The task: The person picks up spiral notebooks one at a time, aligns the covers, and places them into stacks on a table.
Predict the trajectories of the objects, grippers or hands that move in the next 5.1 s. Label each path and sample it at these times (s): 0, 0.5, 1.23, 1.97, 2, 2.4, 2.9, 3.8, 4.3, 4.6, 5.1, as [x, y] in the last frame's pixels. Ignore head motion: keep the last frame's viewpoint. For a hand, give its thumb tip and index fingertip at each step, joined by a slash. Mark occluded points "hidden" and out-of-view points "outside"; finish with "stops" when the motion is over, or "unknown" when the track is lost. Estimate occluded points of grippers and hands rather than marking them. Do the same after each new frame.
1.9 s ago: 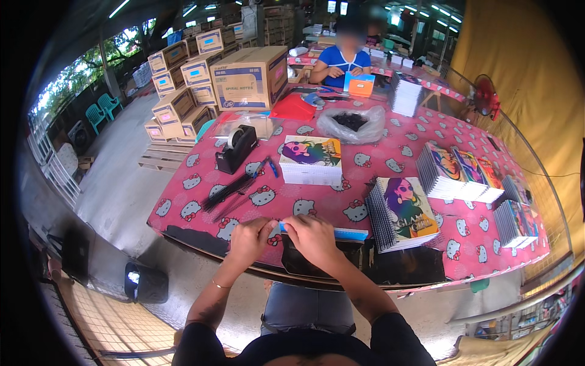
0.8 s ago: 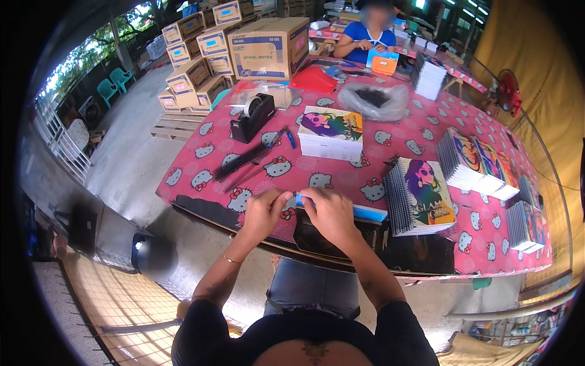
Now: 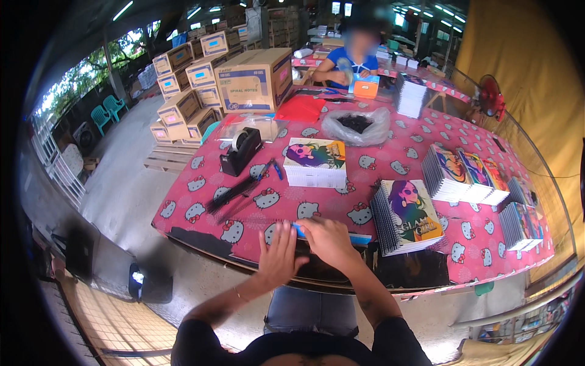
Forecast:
spiral notebook with illustrated front and blue back: [347, 238] [319, 235] [325, 239] [330, 241] [325, 242] [311, 239] [316, 237] [329, 239] [456, 193] [415, 208] [419, 211]
black spiral coil: [283, 224] [289, 226] [291, 229] [299, 231] [296, 232] [299, 231] [303, 230] [326, 233] [472, 174] hidden hidden
left hand: [307, 256]/[293, 227] [313, 256]/[294, 221] [321, 275]/[317, 245] [327, 263]/[329, 228] [328, 257]/[329, 222] [332, 265]/[335, 228] [345, 251]/[343, 212] [330, 242]/[341, 233] [446, 157]/[444, 123] [414, 194]/[418, 173] [408, 182]/[396, 182]
right hand: [302, 231]/[300, 226] [328, 238]/[323, 229] [340, 240]/[342, 216] [336, 242]/[343, 235] [338, 241]/[344, 234] [343, 247]/[343, 241] [346, 248]/[348, 247] [357, 241]/[362, 234] [441, 220]/[456, 197] [481, 242]/[481, 223] [414, 227]/[416, 218]

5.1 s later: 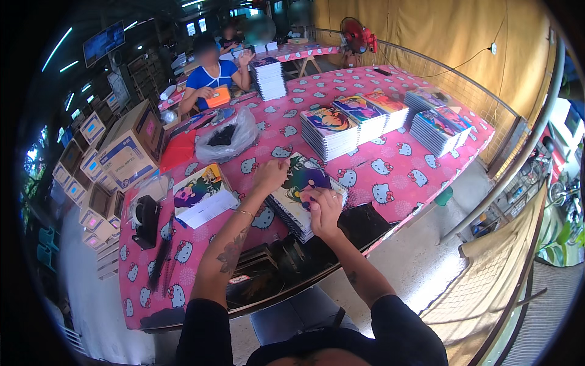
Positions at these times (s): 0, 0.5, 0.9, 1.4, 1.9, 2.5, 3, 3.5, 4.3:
spiral notebook with illustrated front and blue back: [198, 188] [197, 188] [231, 232] [244, 248] [247, 255] [239, 254] [239, 253] [237, 256] [231, 259]
black spiral coil: hidden hidden hidden hidden [171, 275] [193, 279] [192, 277] [193, 275] [198, 272]
left hand: [289, 163]/[281, 169] [196, 207]/[195, 198] [201, 225]/[201, 214] [218, 259]/[215, 243] [183, 261]/[175, 252] [198, 279]/[194, 272] [200, 279]/[195, 274] [216, 272]/[195, 255] [230, 275]/[202, 251]
right hand: [310, 203]/[308, 194] [285, 220]/[282, 206] [266, 241]/[265, 224] [269, 260]/[265, 248] [264, 254]/[264, 232] [207, 270]/[207, 264] [207, 269]/[207, 264] [218, 263]/[218, 260] [233, 258]/[228, 254]

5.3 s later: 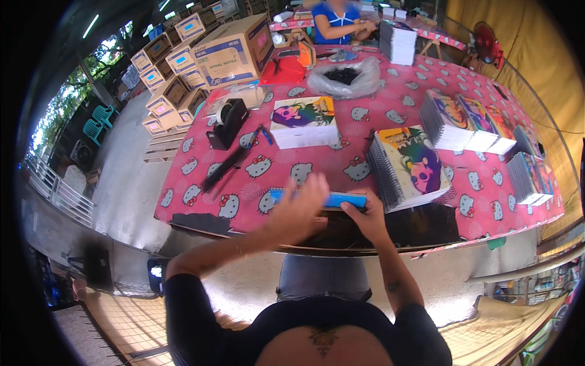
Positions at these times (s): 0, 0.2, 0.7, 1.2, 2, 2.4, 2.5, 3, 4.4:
spiral notebook with illustrated front and blue back: [324, 199] [326, 199] [312, 199] [310, 198] [366, 151] [413, 160] stops
spiral notebook with illustrated front and blue back: [303, 113] [303, 113] [303, 113] [303, 113] [303, 113] [303, 113] [303, 113] [310, 116] [327, 196]
black spiral coil: [283, 190] [279, 188] [291, 188] [304, 191] [360, 141] hidden hidden hidden hidden
left hand: [322, 226]/[321, 192] [329, 215]/[329, 179] [343, 221]/[342, 182] [346, 204]/[345, 192] [346, 151]/[359, 140] [388, 180]/[405, 180] [386, 175]/[403, 172] [302, 124]/[310, 113] [246, 161]/[242, 155]
right hand: [344, 204]/[348, 194] [345, 205]/[346, 198] [346, 211]/[344, 205] [354, 206]/[355, 204] [441, 191]/[456, 175] [436, 194]/[448, 179] [441, 196]/[452, 181] [392, 195]/[406, 175] [347, 205]/[355, 185]

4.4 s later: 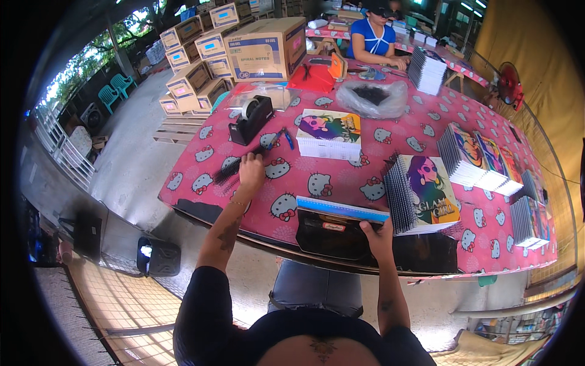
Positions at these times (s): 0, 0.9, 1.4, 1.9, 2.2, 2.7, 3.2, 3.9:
spiral notebook with illustrated front and blue back: [343, 210] [349, 210] [347, 208] [344, 209] [339, 208] [339, 207] [341, 207] [328, 203]
black spiral coil: [245, 165] [289, 198] [296, 193] [296, 195] [294, 193] [304, 191] [294, 185] [318, 191]
left hand: [265, 161]/[263, 154] [293, 205]/[294, 192] [313, 210]/[301, 182] [319, 223]/[307, 187] [323, 211]/[315, 174] [327, 226]/[330, 187] [333, 225]/[340, 189] [348, 235]/[353, 197]
right hand: [360, 223]/[371, 205] [311, 202]/[313, 198] [320, 205]/[320, 198] [334, 213]/[329, 197] [344, 213]/[342, 202] [341, 214]/[342, 197] [355, 216]/[370, 201] [354, 219]/[354, 213]

